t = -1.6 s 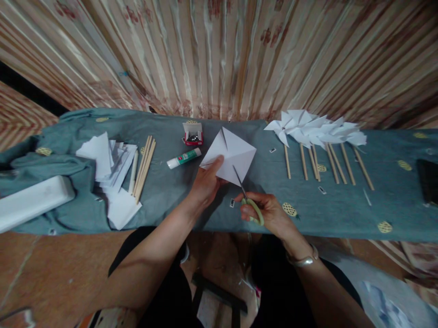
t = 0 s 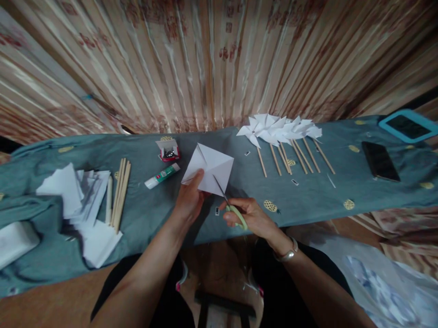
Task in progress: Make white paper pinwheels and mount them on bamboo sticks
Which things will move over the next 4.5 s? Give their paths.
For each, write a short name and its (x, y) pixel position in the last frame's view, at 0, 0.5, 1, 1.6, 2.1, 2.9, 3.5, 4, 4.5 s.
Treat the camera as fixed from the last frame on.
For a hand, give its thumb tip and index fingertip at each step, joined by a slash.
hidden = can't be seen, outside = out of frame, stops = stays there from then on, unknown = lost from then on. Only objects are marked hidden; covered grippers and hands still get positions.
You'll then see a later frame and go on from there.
white paper square with diagonal slits: (208, 169) (209, 170) (209, 170) (209, 171) (210, 171) (202, 166) (222, 184) (230, 179) (224, 178)
green-handled scissors: (229, 205) (229, 206) (229, 206) (229, 206) (229, 206) (230, 208) (259, 177) (259, 178) (250, 183)
left hand: (205, 171)/(205, 166) (207, 171)/(207, 165) (207, 170)/(207, 166) (207, 171)/(208, 167) (208, 172)/(208, 166) (199, 167)/(199, 163) (218, 181)/(217, 176) (214, 176)/(227, 176) (228, 186)/(224, 178)
right hand: (221, 217)/(220, 212) (221, 219)/(221, 213) (221, 218)/(222, 214) (222, 217)/(221, 214) (221, 218)/(222, 213) (223, 223)/(223, 217) (247, 186)/(247, 179) (244, 185)/(249, 179) (234, 191)/(240, 184)

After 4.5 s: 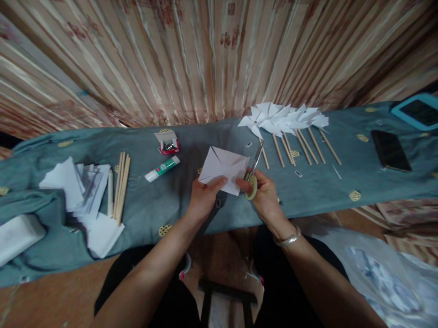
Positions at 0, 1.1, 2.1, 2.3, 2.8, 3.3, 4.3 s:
white paper square with diagonal slits: (224, 169) (208, 160) (208, 159) (208, 159) (211, 161) (214, 163) (215, 163)
green-handled scissors: (251, 174) (230, 201) stops
left hand: (229, 178)/(224, 170) (214, 168)/(211, 165) (213, 168)/(211, 166) (213, 168)/(211, 166) (215, 170)/(213, 165) (218, 172)/(216, 167) (218, 173)/(216, 166)
right hand: (234, 182)/(241, 176) (227, 208)/(224, 210) (225, 210)/(225, 209) stops

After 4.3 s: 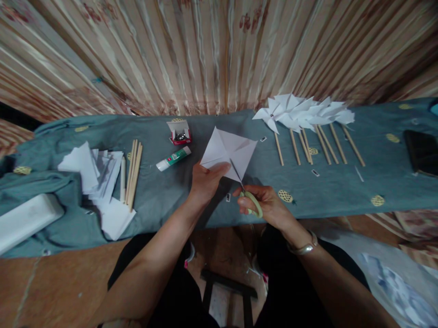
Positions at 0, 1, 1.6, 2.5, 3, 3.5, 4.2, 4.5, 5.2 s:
white paper square with diagonal slits: (229, 155) (225, 152) (234, 174) (231, 177) stops
green-handled scissors: (245, 191) (248, 200) (277, 175) (273, 177) (279, 179) stops
green and white glue stick: (175, 158) (175, 158) (175, 158) (175, 158) (210, 162) (240, 167) (247, 160) (243, 162) (237, 161)
white glue stick cap: (161, 166) (161, 166) (161, 166) (159, 165) (193, 171) (194, 178) stops
left hand: (231, 165)/(229, 158) (229, 162)/(226, 155) (232, 182)/(232, 176) (170, 165)/(167, 153) (204, 176)/(204, 166) (202, 181)/(207, 171) (237, 206)/(237, 187) stops
right hand: (237, 201)/(235, 200) (239, 215)/(238, 206) (281, 186)/(287, 182) (261, 177)/(263, 169) (228, 182)/(230, 169) (250, 160)/(245, 167) (242, 166)/(246, 166) (239, 169)/(243, 167) (233, 170)/(238, 166)

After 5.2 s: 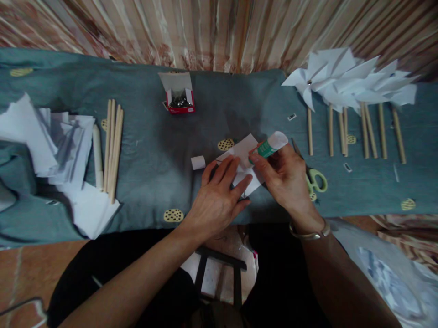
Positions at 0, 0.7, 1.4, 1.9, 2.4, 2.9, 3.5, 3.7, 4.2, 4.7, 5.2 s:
green and white glue stick: (268, 148) (260, 152) (267, 155) (271, 154) (270, 150) (265, 152) (265, 158) (264, 159) (315, 142) (286, 150) (259, 160)
white glue stick cap: (198, 162) (198, 162) (198, 162) (198, 162) (198, 162) (198, 162) (198, 162) (198, 162) (198, 162) (195, 162) (211, 160)
left hand: (247, 201)/(250, 177) (248, 200)/(250, 177) (247, 200)/(250, 177) (248, 201)/(250, 177) (247, 201)/(250, 178) (247, 201)/(251, 178) (247, 201)/(251, 179) (248, 201)/(251, 178) (247, 201)/(251, 179) (200, 164)/(200, 146) (218, 167)/(215, 152)
right hand: (252, 157)/(256, 151) (244, 163)/(251, 156) (251, 166)/(255, 158) (255, 164)/(258, 157) (254, 161)/(257, 152) (248, 164)/(254, 154) (251, 168)/(255, 159) (252, 169)/(256, 161) (296, 145)/(298, 140) (303, 141)/(285, 150) (270, 159)/(262, 157)

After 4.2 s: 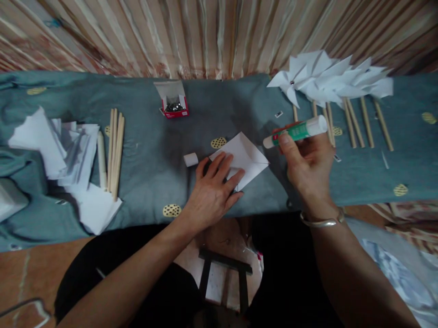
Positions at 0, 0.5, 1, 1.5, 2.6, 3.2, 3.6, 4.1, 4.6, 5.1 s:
white paper square with diagonal slits: (239, 161) (239, 161) (239, 161) (239, 161) (239, 161) (238, 160) (239, 160) (239, 174) stops
green and white glue stick: (296, 132) (271, 142) (245, 152) (239, 156) (188, 153) stops
white glue stick cap: (191, 159) (190, 160) (203, 155) (207, 159) (169, 163) stops
left hand: (242, 195)/(244, 173) (195, 162)/(194, 145) (210, 162)/(208, 149) (213, 165)/(213, 151) (184, 162)/(182, 150) (233, 184)/(238, 177) (235, 181)/(238, 177) (236, 205)/(244, 197) (237, 205)/(246, 192) (238, 207)/(249, 194)
right hand: (279, 137)/(281, 133) (283, 132)/(271, 143) (254, 149)/(249, 149) (248, 154)/(246, 152) (260, 163)/(256, 162) (249, 191)/(247, 174) (247, 193)/(245, 177) (254, 198)/(247, 199) (254, 187)/(246, 188) (251, 187)/(248, 186)

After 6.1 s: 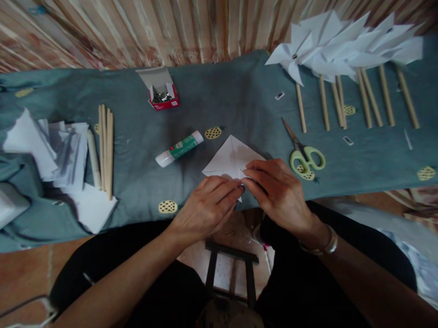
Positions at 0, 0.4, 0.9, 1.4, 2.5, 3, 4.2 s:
white paper square with diagonal slits: (234, 165) (234, 165) (234, 165) (234, 166) (247, 171) (246, 171) (241, 169)
left hand: (236, 202)/(246, 192) (236, 202)/(246, 192) (236, 203)/(245, 192) (236, 201)/(242, 194) (209, 179)/(224, 173) (230, 198)/(247, 189) (235, 202)/(250, 191)
right hand: (247, 181)/(241, 176) (246, 181)/(241, 174) (247, 182)/(238, 176) (254, 180)/(238, 174) (268, 190)/(259, 182) (259, 204)/(251, 195) (254, 181)/(252, 179)

